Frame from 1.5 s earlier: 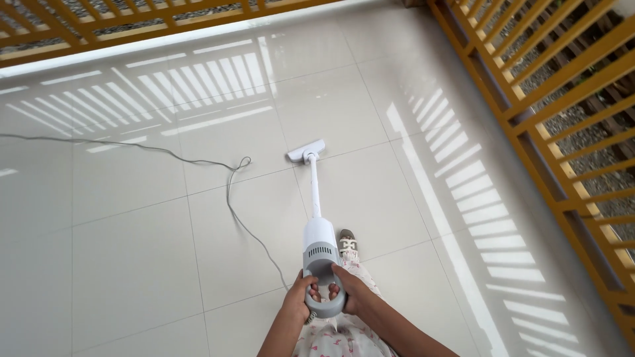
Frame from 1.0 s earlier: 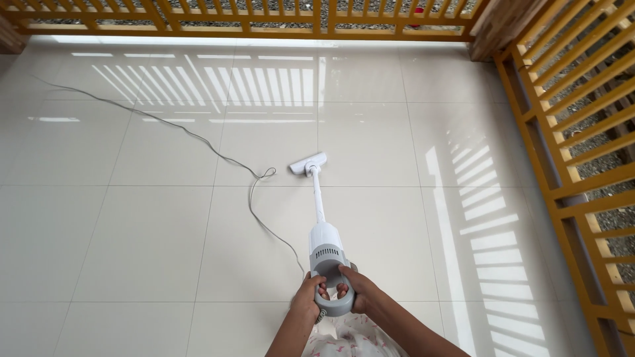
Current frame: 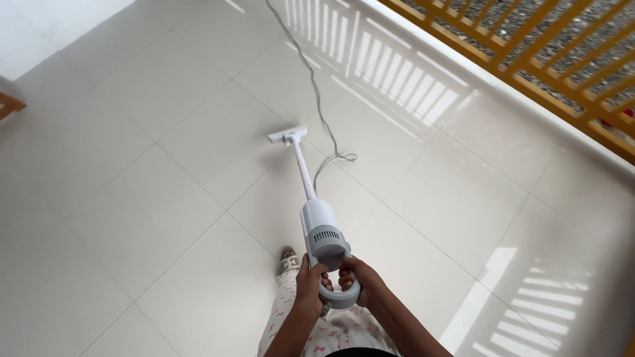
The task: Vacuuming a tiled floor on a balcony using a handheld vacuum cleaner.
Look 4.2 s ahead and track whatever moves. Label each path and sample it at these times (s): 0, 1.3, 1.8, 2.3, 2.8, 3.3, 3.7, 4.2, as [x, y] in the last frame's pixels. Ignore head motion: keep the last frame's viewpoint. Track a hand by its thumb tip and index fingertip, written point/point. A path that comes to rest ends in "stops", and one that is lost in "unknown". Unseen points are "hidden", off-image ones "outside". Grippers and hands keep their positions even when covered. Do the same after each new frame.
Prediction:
white and grey corded stick vacuum: [319, 215] [258, 133] [265, 89] [264, 78] [240, 65] [198, 41] [193, 19] outside
left hand: [326, 272]/[321, 256] [260, 169]/[258, 165] [270, 119]/[267, 119] [268, 107]/[266, 108] [241, 93]/[239, 93] [185, 65]/[186, 67] [178, 39]/[182, 42] outside
right hand: [340, 265]/[345, 267] [270, 162]/[271, 167] [281, 117]/[286, 118] [279, 103]/[283, 107] [254, 89]/[256, 96] [201, 68]/[203, 73] [196, 45]/[196, 50] outside/[188, 5]

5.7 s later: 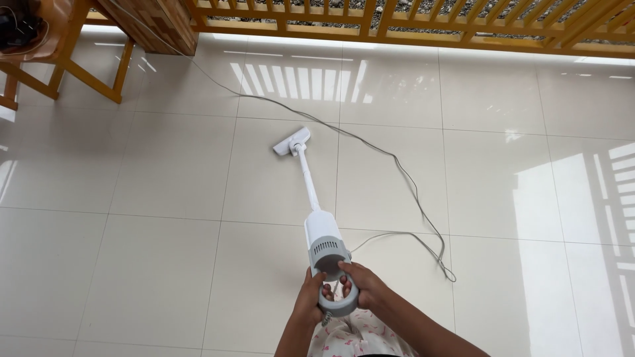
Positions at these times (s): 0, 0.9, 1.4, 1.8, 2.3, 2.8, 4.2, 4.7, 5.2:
white and grey corded stick vacuum: [321, 225] [376, 280] [402, 315] [410, 271] [476, 255] [516, 282] outside [613, 223] [610, 189]
left hand: [325, 276]/[323, 267] [374, 332]/[369, 319] outside/[393, 356] [406, 329]/[403, 313] [465, 314]/[461, 299] [497, 322]/[494, 311] [626, 320]/[616, 307] [606, 256]/[586, 244] [598, 217]/[584, 209]
right hand: [339, 263]/[343, 268] [394, 323]/[391, 331] outside [420, 315]/[418, 322] [474, 312]/[468, 316] [505, 332]/[494, 333] outside/[624, 329] [615, 265]/[606, 270] [610, 226]/[602, 231]

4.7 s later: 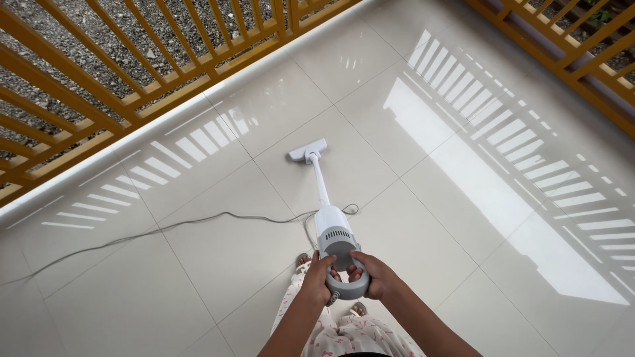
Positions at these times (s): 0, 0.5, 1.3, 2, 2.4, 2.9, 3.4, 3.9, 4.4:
white and grey corded stick vacuum: [330, 218] [312, 190] [385, 150] [421, 141] [416, 130] [407, 108] [404, 94] [420, 70] [446, 33]
left hand: [334, 258]/[326, 248] [311, 227]/[307, 219] [391, 180]/[371, 179] [419, 172]/[397, 173] [412, 158]/[392, 163] [405, 138]/[385, 143] [397, 120]/[380, 127] [417, 97]/[399, 100] [446, 60]/[429, 66]
right hand: [352, 253]/[351, 261] [329, 222]/[329, 229] [408, 173]/[407, 181] [445, 160]/[445, 168] [436, 149]/[435, 156] [425, 129]/[424, 137] [418, 114]/[417, 121] [432, 92]/[429, 99] [460, 50]/[464, 54]

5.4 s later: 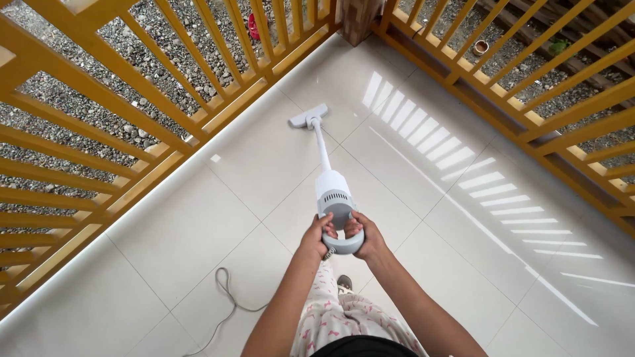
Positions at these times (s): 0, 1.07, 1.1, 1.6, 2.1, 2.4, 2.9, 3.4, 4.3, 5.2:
white and grey corded stick vacuum: [331, 183] [360, 123] [362, 121] [377, 90] [368, 74] [378, 71] [412, 54] [417, 31] [418, 68] [343, 109]
left hand: [335, 214]/[323, 212] [370, 153]/[350, 162] [373, 150]/[353, 160] [385, 113]/[362, 125] [376, 103]/[352, 111] [393, 100]/[366, 109] [427, 84]/[398, 93] [413, 59]/[399, 73] [423, 101]/[413, 111] [357, 140]/[352, 147]
right hand: [350, 212]/[355, 222] [388, 139]/[392, 146] [392, 135]/[396, 143] [408, 97]/[412, 102] [397, 79]/[402, 84] [411, 80]/[415, 85] [451, 61]/[455, 67] [451, 35]/[454, 40] [457, 71]/[452, 75] [380, 110]/[376, 115]

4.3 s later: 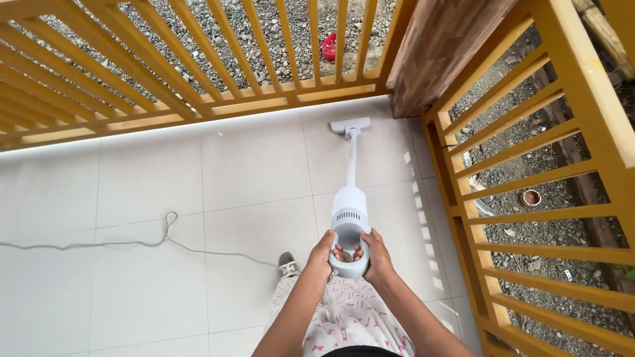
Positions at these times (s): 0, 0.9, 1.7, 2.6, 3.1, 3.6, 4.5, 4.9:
white and grey corded stick vacuum: [349, 199] [260, 186] [173, 193] [157, 180] [93, 196] [45, 222] outside outside
left hand: [334, 232]/[330, 231] [256, 220]/[256, 220] [175, 225]/[180, 227] [170, 214]/[176, 216] [118, 227]/[127, 227] [59, 252]/[73, 255] [22, 197]/[38, 201] [10, 201]/[26, 204]
right hand: [363, 234]/[371, 231] [270, 215]/[278, 214] [185, 216]/[201, 210] [161, 196]/[178, 190] [88, 208]/[113, 200] [49, 239]/[78, 229] outside/[20, 167] outside/[22, 173]

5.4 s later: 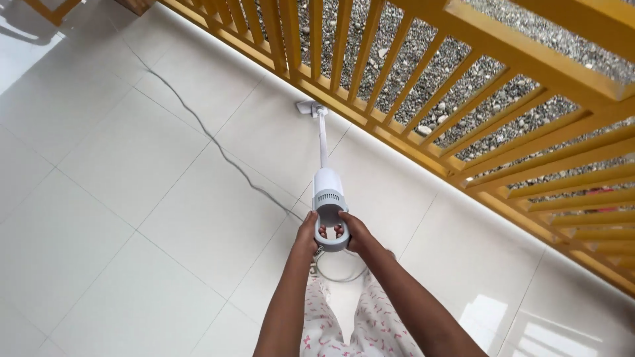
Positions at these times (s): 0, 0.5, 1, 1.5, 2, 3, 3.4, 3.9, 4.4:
white and grey corded stick vacuum: [327, 181] [319, 228] [331, 318] [309, 320] [254, 238] [179, 196] [170, 196] [127, 164] [97, 157]
left hand: [316, 210]/[311, 210] [306, 260]/[309, 262] outside outside [252, 276]/[254, 273] [194, 240]/[193, 232] [187, 229]/[188, 226] [146, 197]/[145, 196] [111, 189]/[120, 197]
right hand: [339, 214]/[340, 219] [332, 263]/[330, 268] outside outside [271, 274]/[275, 280] [216, 222]/[222, 231] [208, 211]/[211, 218] [155, 181]/[159, 188] [110, 173]/[131, 178]

